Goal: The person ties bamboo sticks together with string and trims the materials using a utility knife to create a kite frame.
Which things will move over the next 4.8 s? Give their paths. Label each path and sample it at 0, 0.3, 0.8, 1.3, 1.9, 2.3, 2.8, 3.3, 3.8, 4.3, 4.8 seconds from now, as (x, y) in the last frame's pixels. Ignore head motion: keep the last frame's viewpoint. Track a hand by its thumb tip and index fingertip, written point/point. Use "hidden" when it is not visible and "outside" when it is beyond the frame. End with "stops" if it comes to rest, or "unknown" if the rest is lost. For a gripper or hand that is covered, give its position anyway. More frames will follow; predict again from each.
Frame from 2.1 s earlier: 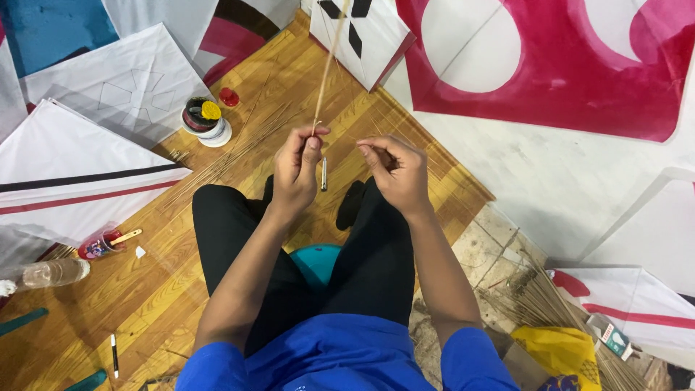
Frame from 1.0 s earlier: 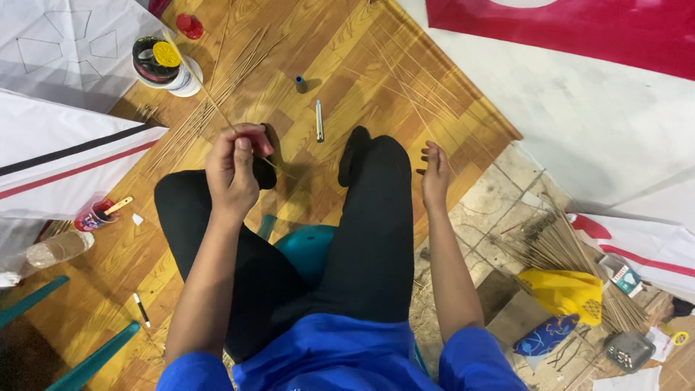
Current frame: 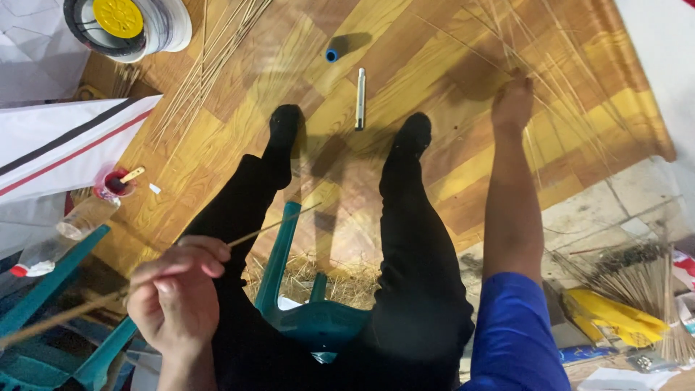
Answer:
bamboo spine stick: (163, 277) (167, 279) (168, 305) outside hidden hidden hidden hidden hidden hidden outside
thin bamboo cross stick: (513, 65) (515, 69) (558, 101) hidden hidden hidden hidden hidden hidden hidden hidden
left hand: (165, 287)/(183, 267) (178, 286)/(198, 269) (160, 295)/(192, 270) outside unknown
right hand: (507, 90)/(512, 68) (517, 85)/(511, 77) (539, 111)/(547, 103) outside unknown

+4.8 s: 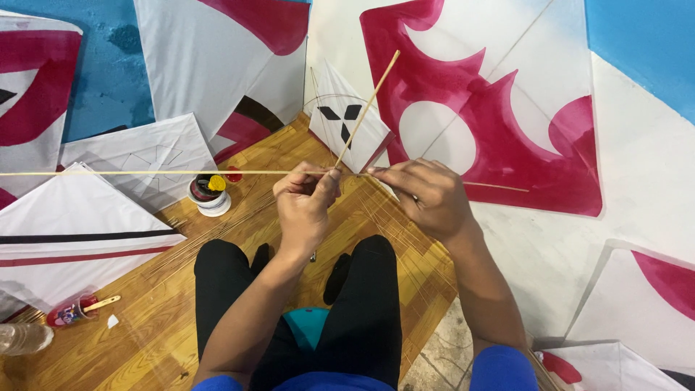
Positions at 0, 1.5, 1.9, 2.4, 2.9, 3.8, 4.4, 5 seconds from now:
bamboo spine stick: (332, 172) (294, 124) (283, 115) (270, 108) (266, 114) (289, 137) (303, 152) (324, 148)
thin bamboo cross stick: (330, 173) (291, 113) (277, 102) (263, 97) (262, 106) (289, 133) (306, 149) (368, 137)
left hand: (337, 167)/(336, 177) (297, 122)/(296, 117) (285, 110)/(282, 112) (272, 106)/(268, 108) (265, 110)/(269, 112) (286, 149)/(276, 172) (302, 149)/(300, 156) (295, 122)/(292, 141)
right hand: (384, 179)/(373, 175) (366, 257)/(361, 254) (362, 281)/(355, 277) (357, 284)/(349, 279) (359, 282)/(351, 278) (400, 257)/(398, 258) (393, 249)/(389, 250) (402, 223)/(402, 224)

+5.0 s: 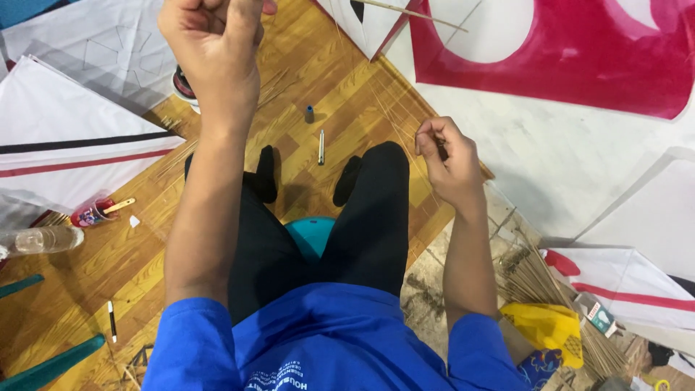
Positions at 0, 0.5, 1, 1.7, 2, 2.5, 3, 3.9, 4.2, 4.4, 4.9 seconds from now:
bamboo spine stick: (304, 27) (332, 19) (346, 49) (346, 55) (348, 56) (321, 47) (266, 6) (289, 134) (256, 104) (243, 75) (240, 60)
thin bamboo cross stick: (375, 4) (340, 19) (351, 42) (351, 47) (354, 49) (327, 39) (265, 2) (312, 128) (282, 96) (268, 65) (254, 51)
left hand: outside/(255, 16) (341, 22)/(340, 26) (354, 47)/(359, 35) (358, 51)/(357, 50) (367, 53)/(365, 56) (339, 47)/(336, 53) (269, 9)/(261, 23) (315, 140)/(312, 133) (283, 105)/(280, 111) (265, 68)/(261, 81) (260, 51)/(257, 62)
right hand: (419, 136)/(418, 137) (383, 78)/(388, 68) (359, 54)/(364, 55) (362, 60)/(366, 57) (362, 61)/(364, 59) (370, 68)/(373, 68) (352, 154)/(344, 156) (438, 7)/(434, 5) (497, 11)/(482, 20) (471, 116)/(458, 113) (326, 189)/(317, 186)

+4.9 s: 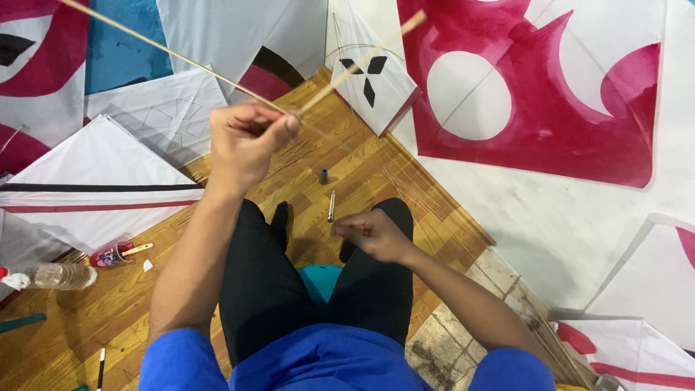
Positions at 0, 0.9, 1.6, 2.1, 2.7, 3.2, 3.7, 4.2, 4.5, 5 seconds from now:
bamboo spine stick: (285, 123) (294, 146) (298, 136) (295, 181) (292, 130) (293, 106) (192, 72) (292, 113) (327, 129) (329, 144)
thin bamboo cross stick: (295, 117) (314, 143) (307, 131) (312, 183) (311, 124) (299, 101) (194, 65) (297, 107) (332, 124) (335, 138)
left hand: (299, 118)/(296, 125) (311, 150)/(310, 150) (309, 135)/(306, 140) (308, 190)/(305, 187) (313, 137)/(310, 135) (301, 102)/(301, 109) (191, 61)/(195, 80) (303, 108)/(303, 119) (337, 123)/(334, 136) (337, 139)/(334, 150)
right hand: (336, 230)/(329, 228) (452, 96)/(442, 96) (329, 214)/(320, 208) (395, 115)/(390, 112) (410, 179)/(401, 190) (330, 210)/(321, 204) (399, 210)/(388, 203) (337, 199)/(340, 158) (341, 166)/(331, 160) (351, 219)/(339, 235)

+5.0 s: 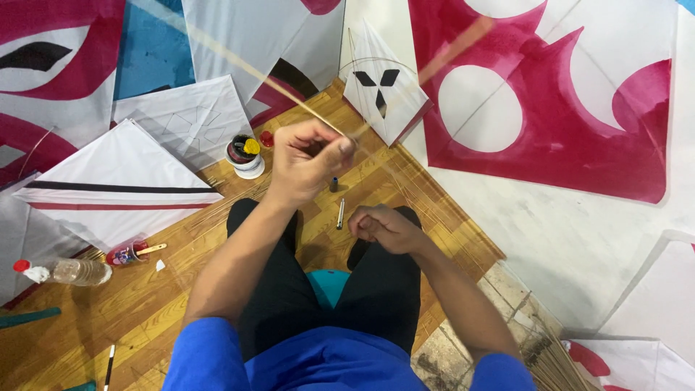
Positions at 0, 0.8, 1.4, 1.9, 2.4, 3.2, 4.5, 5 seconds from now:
bamboo spine stick: (345, 144) (347, 158) (285, 72) (268, 59) (347, 136) (348, 173) (280, 84) (310, 145)
thin bamboo cross stick: (351, 139) (367, 159) (288, 65) (269, 47) (350, 128) (370, 177) (284, 75) (326, 142)
left hand: (353, 140)/(350, 151) (366, 161)/(362, 166) (295, 67)/(297, 76) (271, 50)/(277, 67) (354, 131)/(354, 136) (364, 184)/(365, 180) (288, 77)/(283, 95) (330, 146)/(323, 147)
right hand: (363, 220)/(350, 236) (442, 83)/(439, 111) (432, 188)/(416, 180) (390, 233)/(378, 224) (360, 187)/(360, 166) (404, 131)/(429, 153) (425, 201)/(407, 194) (366, 196)/(359, 208)

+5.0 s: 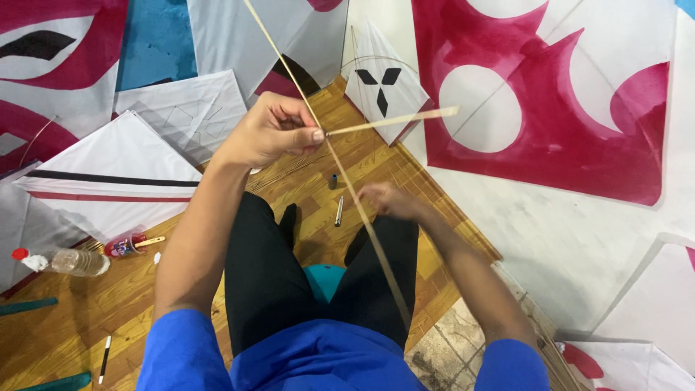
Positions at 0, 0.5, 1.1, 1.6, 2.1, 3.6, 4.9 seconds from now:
bamboo spine stick: (309, 137) (305, 138) (298, 63) (304, 134) (314, 133) (336, 102) (324, 105)
thin bamboo cross stick: (326, 135) (336, 139) (304, 55) (319, 136) (338, 134) (343, 99) (344, 89)
left hand: (329, 138)/(322, 139) (335, 150)/(331, 151) (306, 54)/(304, 68) (315, 140)/(318, 142) (335, 143)/(327, 149) (340, 100)/(344, 108) (335, 88)/(339, 78)
right hand: (365, 191)/(357, 204) (481, 73)/(469, 96) (359, 230)/(345, 233) (396, 162)/(382, 160) (469, 72)/(457, 93) (338, 145)/(367, 102) (359, 118)/(365, 111)

